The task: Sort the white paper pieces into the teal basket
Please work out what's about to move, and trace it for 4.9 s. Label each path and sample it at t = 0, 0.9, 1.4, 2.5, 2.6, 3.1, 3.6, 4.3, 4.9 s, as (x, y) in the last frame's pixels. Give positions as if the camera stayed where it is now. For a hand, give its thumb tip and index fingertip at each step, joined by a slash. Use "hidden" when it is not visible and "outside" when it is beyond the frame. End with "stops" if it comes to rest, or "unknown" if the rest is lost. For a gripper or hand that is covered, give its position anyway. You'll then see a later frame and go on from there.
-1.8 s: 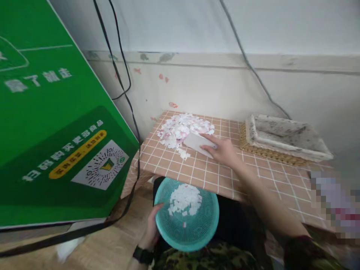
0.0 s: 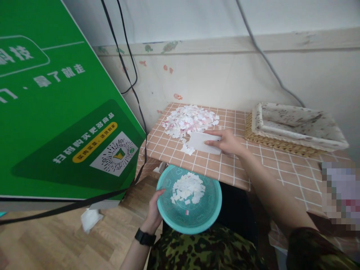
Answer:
teal plastic basket: (189, 199) (182, 194) (182, 194) (175, 199) stops
white plastic scraper: (204, 143) (204, 149) (198, 147) (202, 141) (201, 144) (195, 135) (191, 142) (188, 148) (192, 154)
left hand: (166, 190)/(169, 189) (158, 190)/(164, 185) (159, 190)/(163, 187) (150, 189)/(154, 187) (150, 189)/(153, 188) stops
right hand: (208, 142)/(204, 133) (207, 150)/(206, 143) (202, 146)/(200, 138) (205, 137)/(205, 130) (204, 139)/(203, 133) (197, 132)/(198, 125) (194, 139)/(193, 133) (191, 145)/(187, 137) (197, 153)/(194, 144)

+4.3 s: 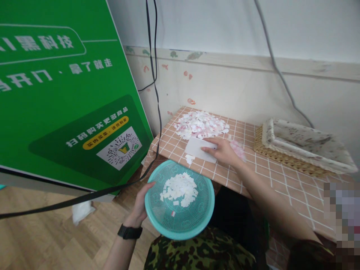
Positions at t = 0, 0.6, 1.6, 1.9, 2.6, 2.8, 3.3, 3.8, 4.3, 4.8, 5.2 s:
teal plastic basket: (179, 200) (180, 199) (181, 199) (182, 198) (188, 204) (193, 207) (198, 206) (195, 205) stops
white plastic scraper: (201, 150) (205, 156) (197, 160) (179, 154) (202, 143) (216, 137) (221, 139) (218, 137) (221, 134) stops
left hand: (156, 184)/(158, 185) (157, 184)/(159, 186) (157, 183)/(159, 184) (159, 183)/(161, 184) (165, 187)/(169, 187) (170, 189)/(173, 191) (177, 190)/(181, 190) (173, 189)/(178, 191) stops
right hand: (205, 148)/(201, 140) (211, 156)/(208, 147) (204, 160)/(199, 151) (188, 165)/(178, 155) (211, 149)/(204, 142) (219, 137)/(219, 132) (224, 138)/(223, 133) (221, 134)/(220, 130) (224, 133)/(224, 128) stops

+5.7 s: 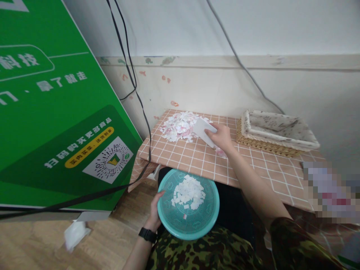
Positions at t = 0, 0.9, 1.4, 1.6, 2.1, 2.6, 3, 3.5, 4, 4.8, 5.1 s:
teal plastic basket: (188, 202) (188, 202) (188, 202) (188, 202) (188, 202) (188, 202) (188, 203) (187, 203) (179, 197) stops
white plastic scraper: (205, 132) (206, 137) (204, 139) (205, 138) (204, 138) (202, 136) (202, 139) (203, 139) (196, 139) (199, 142) (199, 142)
left hand: (165, 192)/(169, 193) (164, 192)/(169, 193) (164, 192)/(169, 192) (164, 192)/(168, 193) (164, 192)/(169, 193) (164, 192)/(168, 193) (164, 192)/(169, 192) (163, 193)/(167, 193) (156, 190)/(159, 189) stops
right hand: (207, 130)/(206, 125) (208, 133)/(207, 130) (207, 135)/(206, 132) (206, 135)/(205, 132) (206, 134)/(205, 130) (205, 133)/(204, 129) (205, 135)/(203, 132) (205, 135)/(204, 132) (198, 137)/(196, 134) (201, 139)/(199, 137) (201, 139)/(199, 137)

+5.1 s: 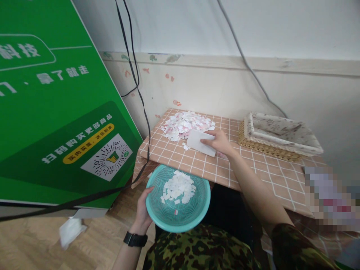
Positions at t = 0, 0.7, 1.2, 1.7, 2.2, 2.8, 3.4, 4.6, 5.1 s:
white plastic scraper: (201, 143) (201, 143) (200, 144) (203, 145) (205, 142) (203, 145) (195, 146) (195, 143) (187, 154)
right hand: (204, 140)/(202, 138) (203, 141)/(201, 137) (202, 143)/(200, 139) (204, 143)/(203, 141) (207, 139)/(206, 137) (206, 143)/(203, 140) (198, 143)/(196, 142) (198, 141)/(196, 139) (192, 158)/(184, 152)

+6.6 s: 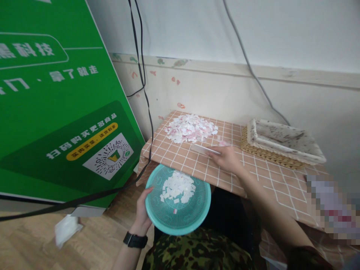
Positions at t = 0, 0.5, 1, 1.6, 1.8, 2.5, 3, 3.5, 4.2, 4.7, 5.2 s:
teal plastic basket: (178, 198) (185, 201) (181, 198) stops
white plastic scraper: (205, 150) (208, 138) (206, 137) (206, 136) (206, 136) (205, 138) (209, 141) (209, 145) (208, 145) stops
left hand: (155, 189)/(160, 186) (163, 192)/(167, 191) (159, 192)/(162, 192) (161, 191)/(165, 191) stops
right hand: (210, 152)/(205, 150) (210, 135)/(209, 131) (209, 135)/(208, 130) (210, 136)/(208, 131) (209, 137)/(207, 130) (209, 138)/(207, 133) (211, 138)/(208, 133) (210, 141)/(207, 138) stops

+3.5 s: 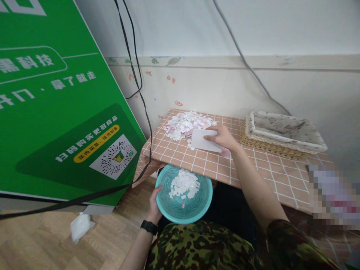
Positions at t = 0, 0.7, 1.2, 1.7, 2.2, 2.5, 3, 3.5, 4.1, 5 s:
white plastic scraper: (206, 140) (204, 140) (203, 142) (203, 140) (202, 142) (200, 142) (205, 140) (207, 138) (207, 136) (197, 138)

